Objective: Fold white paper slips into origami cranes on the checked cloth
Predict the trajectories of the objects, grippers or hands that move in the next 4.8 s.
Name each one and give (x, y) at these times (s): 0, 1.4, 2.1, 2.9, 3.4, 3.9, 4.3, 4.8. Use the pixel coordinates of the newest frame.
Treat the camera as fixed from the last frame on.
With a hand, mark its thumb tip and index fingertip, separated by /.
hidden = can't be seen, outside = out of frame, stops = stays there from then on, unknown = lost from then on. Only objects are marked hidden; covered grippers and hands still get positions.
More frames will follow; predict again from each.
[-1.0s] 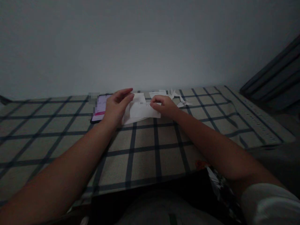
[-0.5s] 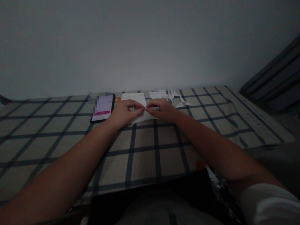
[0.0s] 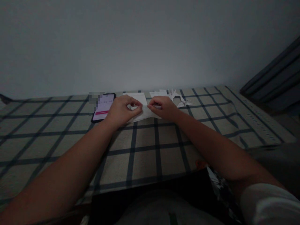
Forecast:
white printed paper slip: (146, 112) (142, 100) (141, 101) (142, 96) (141, 96) (145, 92) stops
left hand: (140, 107)/(141, 106) (135, 95)/(135, 99) (146, 106)/(142, 100) (134, 97)/(130, 97) (134, 99)/(133, 97) (130, 89)/(137, 94) (139, 98)/(138, 100) (138, 97)/(137, 101)
right hand: (148, 107)/(151, 110) (148, 106)/(147, 94) (150, 103)/(149, 104) (156, 98)/(158, 101) (160, 99)/(150, 97) (155, 94)/(160, 100) (154, 96)/(158, 100) (151, 95)/(154, 98)

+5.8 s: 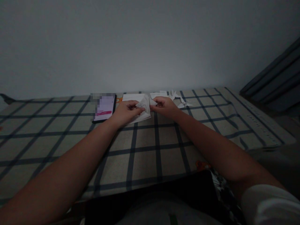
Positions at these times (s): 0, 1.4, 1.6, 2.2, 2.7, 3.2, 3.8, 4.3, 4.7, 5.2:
white printed paper slip: (146, 104) (141, 101) (142, 102) (143, 104) (144, 104) (145, 106) (145, 110) (145, 111) (147, 107) (147, 107)
left hand: (146, 109)/(143, 111) (145, 105)/(139, 99) (143, 104)/(139, 93) (145, 104)/(143, 103) (145, 104)/(143, 104) (146, 106)/(143, 94) (147, 108)/(143, 106) (144, 106)/(143, 108) (144, 107)/(143, 107) (145, 107)/(145, 104)
right hand: (149, 107)/(151, 108) (148, 105)/(148, 103) (149, 104)/(148, 103) (149, 103)/(149, 102) (150, 103)/(151, 104) (149, 105)/(148, 99) (148, 106)/(150, 106) (147, 107)/(148, 108) (148, 104)/(148, 100) (148, 105)/(147, 106)

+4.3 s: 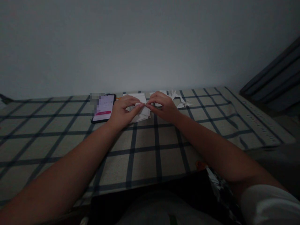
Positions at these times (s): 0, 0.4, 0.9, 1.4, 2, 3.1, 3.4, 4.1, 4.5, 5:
white printed paper slip: (145, 111) (146, 107) (146, 107) (145, 110) (145, 109) (145, 109) (144, 108) (140, 102) (137, 98) (138, 98)
left hand: (143, 106)/(143, 107) (144, 107)/(142, 107) (145, 107)/(144, 104) (145, 108)/(145, 108) (140, 104)/(140, 104) (146, 106)/(141, 111) (146, 106)/(142, 109) (145, 105)/(140, 109) (143, 100)/(140, 102) (144, 103)/(142, 102)
right hand: (147, 107)/(148, 107) (148, 104)/(148, 100) (148, 105)/(147, 106) (147, 107)/(147, 108) (147, 105)/(148, 104) (147, 104)/(147, 106) (147, 102)/(147, 102) (146, 105)/(146, 108) (146, 106)/(146, 103) (148, 105)/(147, 106)

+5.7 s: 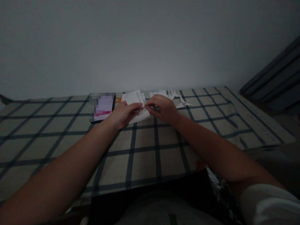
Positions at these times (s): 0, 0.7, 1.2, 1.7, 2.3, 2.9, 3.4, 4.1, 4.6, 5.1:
white printed paper slip: (135, 99) (139, 102) (142, 107) (144, 108) (144, 108) (141, 107) (146, 110) (147, 116) (144, 109) (144, 108)
left hand: (144, 106)/(140, 105) (143, 101)/(141, 102) (146, 105)/(140, 112) (145, 104)/(141, 112) (145, 104)/(142, 108) (142, 100)/(140, 109) (148, 108)/(143, 113) (149, 115)/(143, 117) (147, 111)/(144, 112) (146, 112)/(145, 110)
right hand: (146, 107)/(146, 108) (147, 106)/(149, 109) (145, 108)/(152, 113) (145, 109)/(150, 113) (145, 109)/(147, 112) (145, 105)/(153, 114) (149, 102)/(155, 109) (146, 110)/(150, 112) (148, 105)/(151, 107) (147, 112)/(150, 112)

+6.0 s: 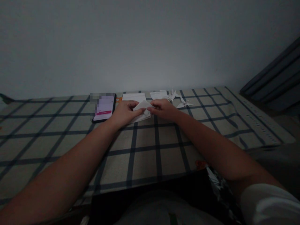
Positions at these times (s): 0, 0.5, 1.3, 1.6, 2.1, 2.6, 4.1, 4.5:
left hand: (146, 110)/(144, 109) (141, 107)/(140, 106) (146, 106)/(145, 105) (143, 100)/(145, 102) (146, 105)/(146, 103) (147, 110)/(148, 102) (146, 109)/(142, 109) (148, 110)/(146, 110)
right hand: (147, 110)/(154, 112) (152, 102)/(157, 105) (146, 117)/(143, 100) (146, 115)/(144, 100) (147, 110)/(144, 99) (150, 105)/(146, 99) (147, 109)/(146, 107) (146, 109)/(143, 105)

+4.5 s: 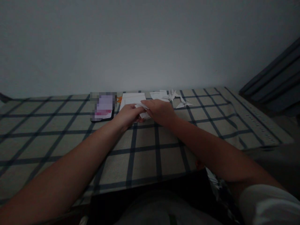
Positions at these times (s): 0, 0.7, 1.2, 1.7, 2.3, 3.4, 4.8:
white printed paper slip: (143, 108) (143, 108) (141, 108) (142, 107) (143, 104) (140, 103) (145, 109)
left hand: (148, 110)/(146, 110) (145, 110)/(143, 113) (146, 107)/(145, 106) (145, 109)/(144, 105) (147, 104)/(146, 103) (144, 104)/(144, 103) (146, 106)/(145, 99)
right hand: (146, 109)/(143, 105) (147, 109)/(143, 103) (144, 111)/(140, 105) (145, 104)/(147, 106) (148, 98)/(149, 103) (148, 103)/(141, 101) (146, 107)/(142, 104)

